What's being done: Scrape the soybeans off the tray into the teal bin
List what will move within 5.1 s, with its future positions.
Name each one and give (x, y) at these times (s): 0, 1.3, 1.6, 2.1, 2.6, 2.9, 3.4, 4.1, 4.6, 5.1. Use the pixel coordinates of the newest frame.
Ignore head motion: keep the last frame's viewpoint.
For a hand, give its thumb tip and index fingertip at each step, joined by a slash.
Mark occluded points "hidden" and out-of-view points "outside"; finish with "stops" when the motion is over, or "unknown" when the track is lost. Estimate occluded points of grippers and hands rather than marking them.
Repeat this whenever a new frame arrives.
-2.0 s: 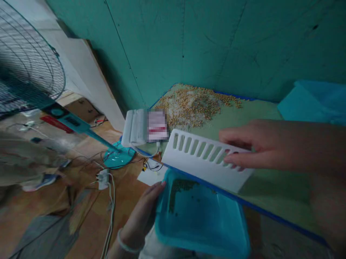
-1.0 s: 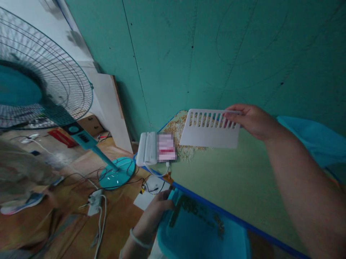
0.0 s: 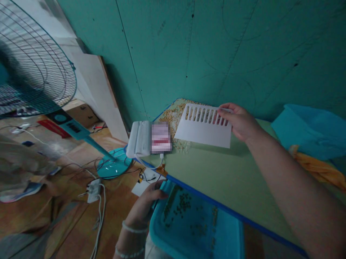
white slotted plastic scraper: (205, 126) (202, 137) (206, 138) (209, 136) (221, 153) (218, 161) (200, 132) (199, 141) (197, 143) (195, 147)
teal bin with beans: (196, 224) (198, 227) (200, 234) (200, 238) (198, 228) (196, 225) (198, 226) (195, 229) stops
left hand: (169, 198)/(180, 180) (170, 196)/(179, 179) (169, 199)/(179, 183) (169, 197)/(175, 191) (167, 194)/(168, 192) (168, 193)/(171, 188) (168, 198)/(168, 195) (165, 194)/(166, 189) stops
right hand: (218, 111)/(221, 110) (210, 123)/(212, 121) (214, 124)/(216, 121) (227, 125)/(224, 121) (245, 150)/(239, 148) (242, 160)/(233, 161) (222, 129)/(211, 125) (221, 136)/(209, 135) (219, 138)/(207, 137) (219, 142)/(206, 142)

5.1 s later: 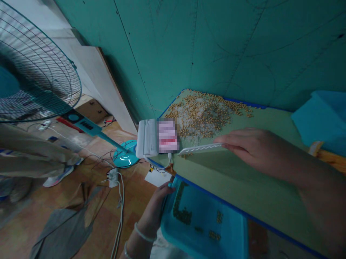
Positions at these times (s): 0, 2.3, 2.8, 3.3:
white slotted plastic scraper: (203, 149) hidden hidden (228, 137)
left hand: (174, 189)/(173, 185) (178, 187)/(184, 185) (177, 186)/(183, 184) (177, 188)/(177, 183)

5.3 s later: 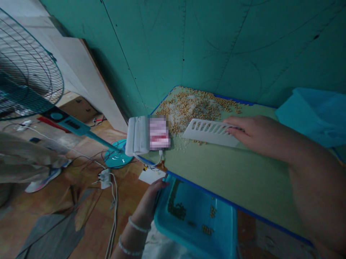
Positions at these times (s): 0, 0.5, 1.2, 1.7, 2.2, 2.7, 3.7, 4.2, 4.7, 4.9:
white slotted plastic scraper: hidden (212, 135) (217, 139) (221, 139) (223, 141) (220, 140) (212, 154) (208, 162) (208, 158) (212, 150)
teal bin with beans: (196, 216) (195, 216) (195, 216) (196, 217) (199, 218) (198, 217) (199, 219) (200, 218) (205, 221) (206, 219)
small bunch of soybeans: hidden (198, 147) (197, 150) (202, 153) (206, 155) (205, 156) (206, 172) (210, 184) (209, 179) (209, 179)
left hand: (166, 175)/(171, 175) (169, 184)/(174, 176) (167, 171)/(171, 171) (166, 172)/(170, 171) (171, 183)/(175, 175) (172, 184)/(177, 178) (172, 184)/(177, 177) (171, 184)/(176, 173) (175, 185)/(177, 177) (175, 184)/(177, 175)

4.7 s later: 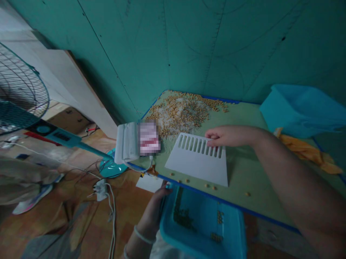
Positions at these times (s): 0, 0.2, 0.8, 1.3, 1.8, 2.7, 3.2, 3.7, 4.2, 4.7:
white slotted plastic scraper: (198, 159) (200, 151) (255, 145) (235, 160) (209, 170) (197, 182) (213, 164) (201, 156) (192, 150) (189, 143)
teal bin with beans: (202, 222) (203, 221) (194, 211) (187, 210) (185, 216) (179, 220) (183, 219) (188, 214) stops
small bunch of soybeans: (197, 183) (197, 183) (197, 183) (197, 183) (180, 183) hidden hidden hidden hidden hidden
left hand: (171, 189)/(172, 181) (171, 188)/(172, 179) (167, 185)/(164, 178) (161, 187)/(156, 183) (160, 191)/(164, 184) (155, 190)/(161, 182) (157, 189)/(164, 181) (159, 188)/(163, 182) (161, 190)/(158, 187) (160, 190)/(159, 187)
right hand: (208, 146)/(210, 147) (209, 138)/(210, 141) (274, 133)/(271, 136) (250, 147)/(249, 150) (221, 154)/(221, 158) (208, 165)/(208, 170) (223, 145)/(219, 148) unknown

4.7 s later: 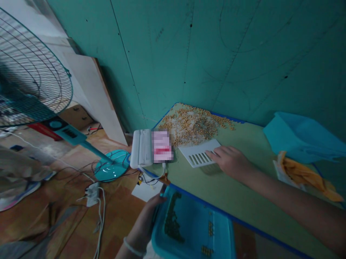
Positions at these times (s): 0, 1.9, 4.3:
white slotted plastic scraper: (200, 154) (194, 120) (244, 170)
right hand: (216, 159)/(208, 154) (210, 121)/(209, 120) (266, 188)/(255, 180)

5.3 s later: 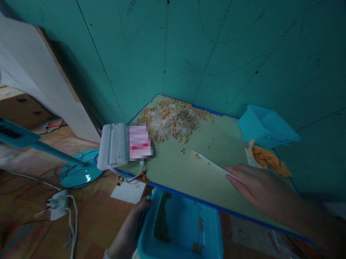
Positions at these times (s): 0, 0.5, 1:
white slotted plastic scraper: (215, 166) (208, 181) (207, 181)
right hand: (233, 179)/(226, 179) (233, 195)/(221, 192) (232, 193)/(223, 193)

